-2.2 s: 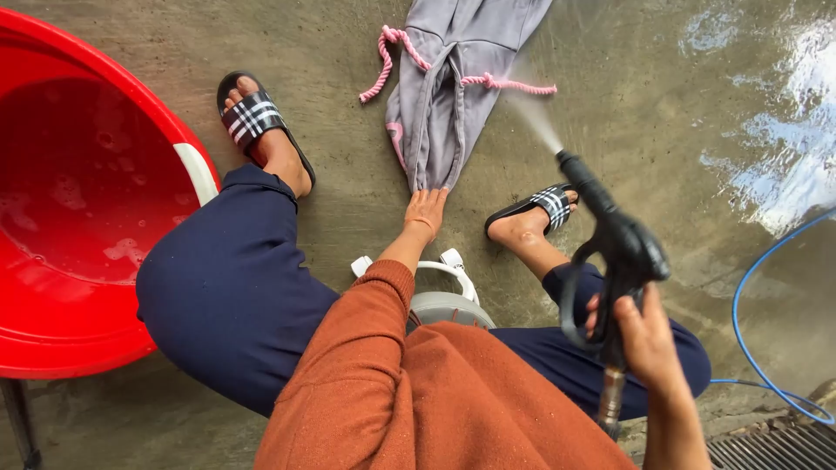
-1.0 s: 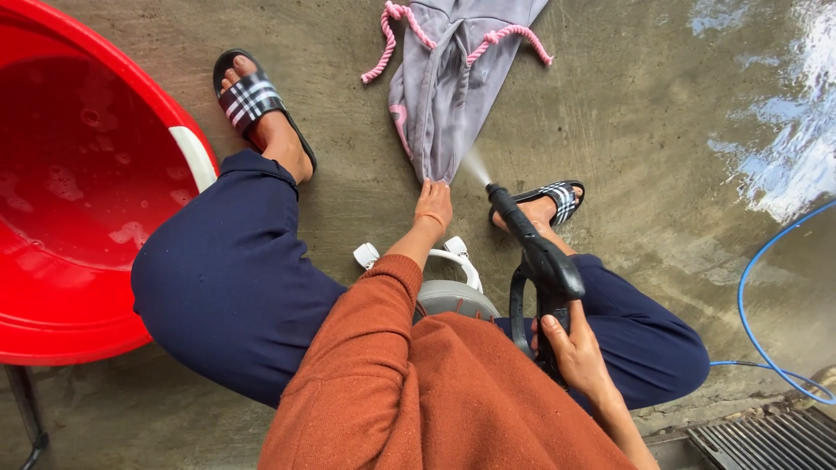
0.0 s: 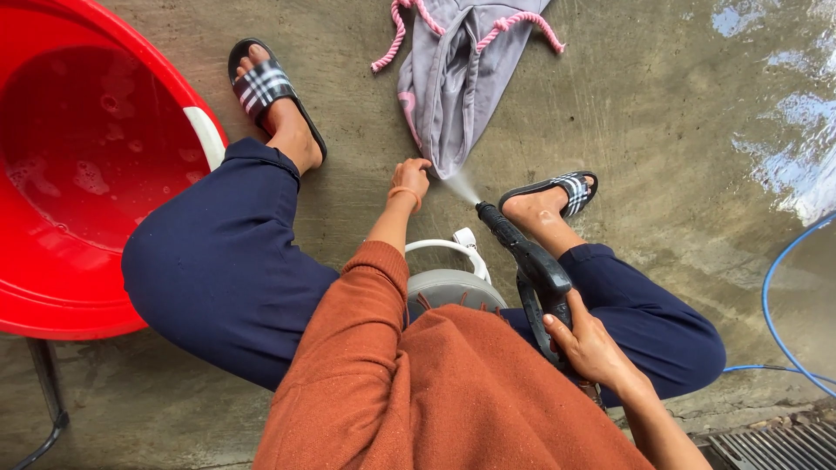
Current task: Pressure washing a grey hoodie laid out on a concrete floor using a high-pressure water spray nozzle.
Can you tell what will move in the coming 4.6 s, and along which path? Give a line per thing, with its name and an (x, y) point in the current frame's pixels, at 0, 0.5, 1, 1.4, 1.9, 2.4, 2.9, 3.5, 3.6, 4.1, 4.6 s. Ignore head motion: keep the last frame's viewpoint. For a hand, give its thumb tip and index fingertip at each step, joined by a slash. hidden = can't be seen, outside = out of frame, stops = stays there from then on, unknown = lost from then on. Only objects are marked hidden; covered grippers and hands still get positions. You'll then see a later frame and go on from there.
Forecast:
black pressure washer spray gun: (539, 277) (540, 288) (530, 279) (536, 271) (520, 272) (511, 271) (512, 259) (528, 260) (522, 260) (537, 255) (541, 261)
left hand: (420, 174)/(430, 168) (412, 172)/(423, 165) (405, 178)/(419, 164) (407, 179)/(422, 160) (407, 189)/(424, 165) (406, 196)/(422, 166) (415, 190)/(426, 165) (417, 190)/(426, 167) (418, 189)/(426, 166) (417, 190)/(424, 166) (433, 175)/(438, 170)
right hand: (548, 318)/(557, 298) (549, 329)/(555, 299) (540, 330)/(548, 288) (540, 330)/(549, 290) (525, 321)/(533, 284) (519, 317)/(527, 283) (516, 305)/(520, 277) (525, 305)/(529, 295) (520, 304)/(523, 297) (533, 300)/(533, 295) (541, 303)/(543, 295)

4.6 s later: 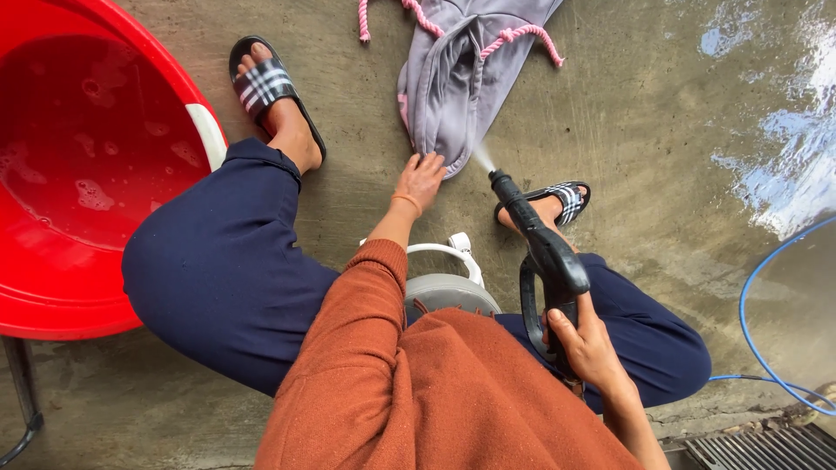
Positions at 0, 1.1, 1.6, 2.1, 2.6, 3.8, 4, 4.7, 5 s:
grey hoodie with pink drawstrings: (462, 68) (469, 54) (475, 48) (475, 54) (479, 55) (469, 58) (469, 65) (477, 71) (481, 69)
black pressure washer spray gun: (550, 266) (552, 237) (542, 250) (534, 229) (545, 258) (567, 272) (598, 284) (574, 269) (577, 252)
left hand: (439, 173)/(444, 169) (449, 168)/(454, 152) (460, 176)/(477, 156) (463, 180)/(483, 158) (463, 187)/(487, 158) (491, 143)/(468, 115) (488, 134)/(480, 108) (499, 164)/(515, 139) (500, 168)/(516, 144)
right hand: (548, 308)/(549, 299) (549, 284)/(553, 262) (540, 298)/(555, 270) (531, 275)/(549, 246) (542, 302)/(560, 277) (565, 326)/(572, 308) (589, 351)/(604, 321) (570, 320)/(588, 294) (566, 302)/(580, 284)

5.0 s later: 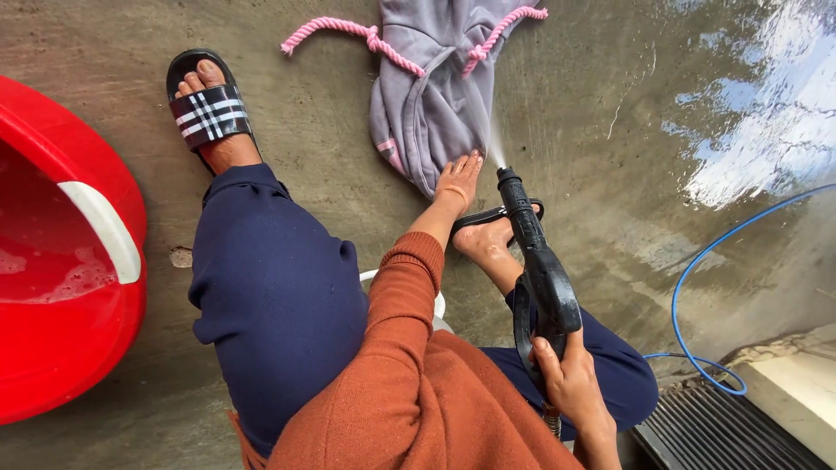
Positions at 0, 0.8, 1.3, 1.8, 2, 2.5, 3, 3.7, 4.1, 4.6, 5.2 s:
grey hoodie with pink drawstrings: (439, 81) (441, 68) (441, 72) (445, 73) (441, 73) (444, 55) (440, 27) (435, 35) (437, 37) (446, 26) (435, 39)
black pressure washer spray gun: (546, 287) (530, 286) (517, 294) (523, 300) (536, 296) (542, 277) (549, 261) (549, 257) (550, 261) (555, 254) (564, 247)
left hand: (464, 183)/(479, 157) (395, 130)/(402, 114) (396, 120)/(403, 115) (397, 116)/(406, 109) (395, 118)/(403, 113) (372, 58)/(385, 62) (426, 73)/(426, 72) (436, 130)/(451, 106) (429, 141)/(447, 123) (425, 154)/(442, 130) (420, 156)/(439, 136)
right hand: (538, 342)/(550, 318) (530, 342)/(533, 314) (521, 344)/(526, 314) (527, 354)/(531, 325) (537, 351)/(538, 325) (540, 330)/(545, 300) (546, 318)/(553, 293) (552, 314)/(560, 290) (554, 312)/(561, 290) (561, 307)/(556, 280) (562, 298)/(560, 269)

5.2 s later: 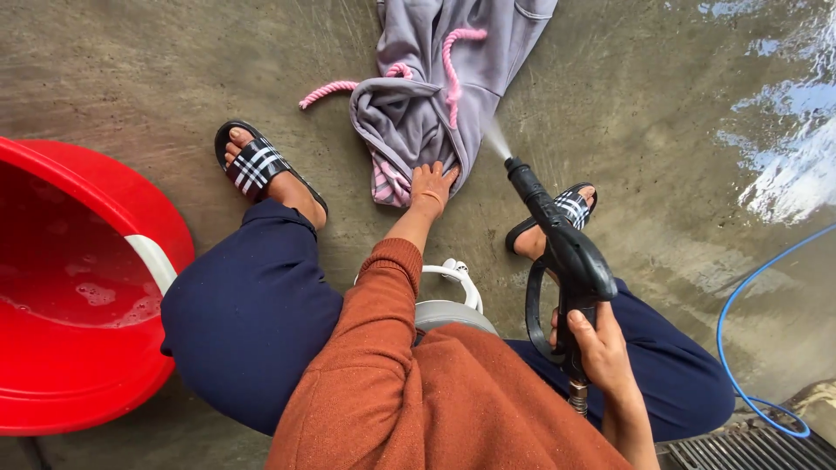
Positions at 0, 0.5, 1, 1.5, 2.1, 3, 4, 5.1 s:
grey hoodie with pink drawstrings: (441, 84) (441, 83) (441, 82) (452, 78) (453, 77) (451, 73) (451, 68) (469, 85)
black pressure washer spray gun: (572, 264) (556, 269) (568, 232) (583, 241) (555, 242) (512, 250) (491, 234) (503, 261)
left hand: (436, 188)/(453, 169) (436, 182)/(450, 170) (440, 179)/(454, 170) (394, 101)/(379, 61) (423, 155)/(420, 127) (425, 167)/(419, 138) (425, 167)/(421, 150) (428, 182)/(427, 174)
right hand: (575, 315)/(572, 287) (562, 319)/(561, 290) (562, 274)/(564, 264) (583, 286)/(584, 260) (560, 290)/(561, 265) (523, 293)/(528, 266) (502, 279)/(508, 230) (506, 298)/(525, 255)

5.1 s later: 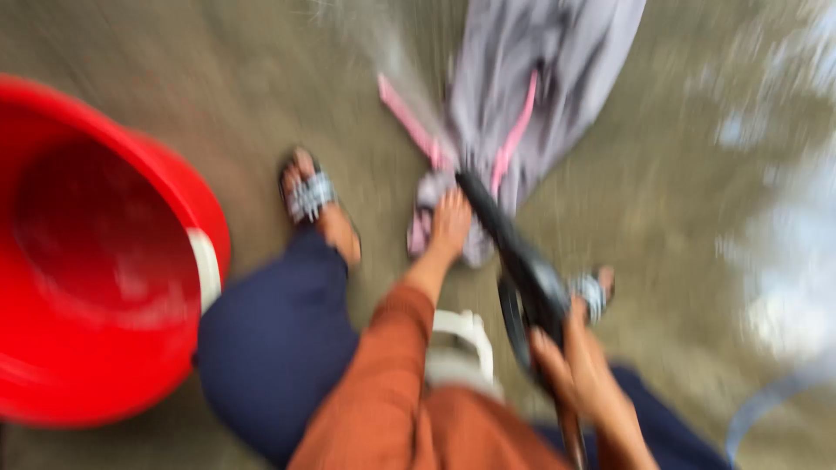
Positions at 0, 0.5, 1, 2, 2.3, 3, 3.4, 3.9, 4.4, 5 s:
grey hoodie with pink drawstrings: (522, 104) (503, 87) (482, 68) (492, 87) (493, 96) (501, 92) (493, 92) (508, 78) (498, 77) (500, 80)
black pressure washer spray gun: (533, 287) (608, 273) (628, 263) (648, 287) (612, 293) (656, 252) (633, 111) stops
right hand: (531, 325)/(555, 285) (596, 340)/(600, 312) (592, 334)/(597, 313) (613, 364)/(614, 345) (596, 362)/(603, 343) (600, 284)/(631, 270) (542, 186)/(575, 151) (556, 111)/(550, 102) (523, 113)/(520, 109) (555, 84)/(558, 97)

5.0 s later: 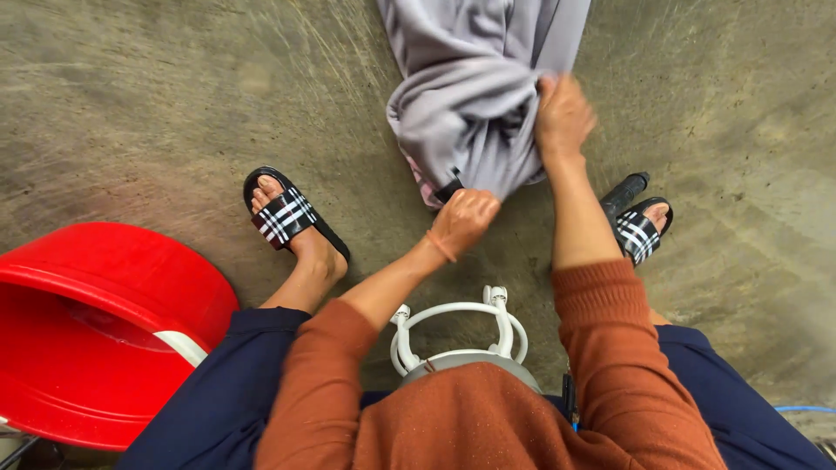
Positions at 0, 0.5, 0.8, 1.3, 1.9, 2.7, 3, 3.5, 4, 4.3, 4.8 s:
grey hoodie with pink drawstrings: (477, 91) (480, 97) (472, 108) (456, 115) (464, 99) (463, 100) (470, 69) (478, 83) (477, 81) (476, 73) (479, 71)
black pressure washer spray gun: (611, 209) (611, 209) (611, 209) (611, 209) (611, 209) (580, 296) (642, 343) outside outside outside outside
left hand: (494, 214)/(497, 208) (465, 117)/(448, 113) (374, 132)/(383, 129) (393, 136)/(385, 118) (438, 63)/(429, 66) (494, 215)/(505, 183) (485, 180)/(475, 181) (492, 181)/(492, 190) stops
right hand: (548, 80)/(559, 89) (512, 150)/(528, 147) (554, 169)/(550, 152) (516, 181)/(523, 165) (508, 108)/(512, 104) (554, 273)/(597, 226) (618, 287)/(652, 266) (668, 446)/(685, 408) (636, 465)/(657, 411) outside/(648, 420) (632, 469)/(651, 415)

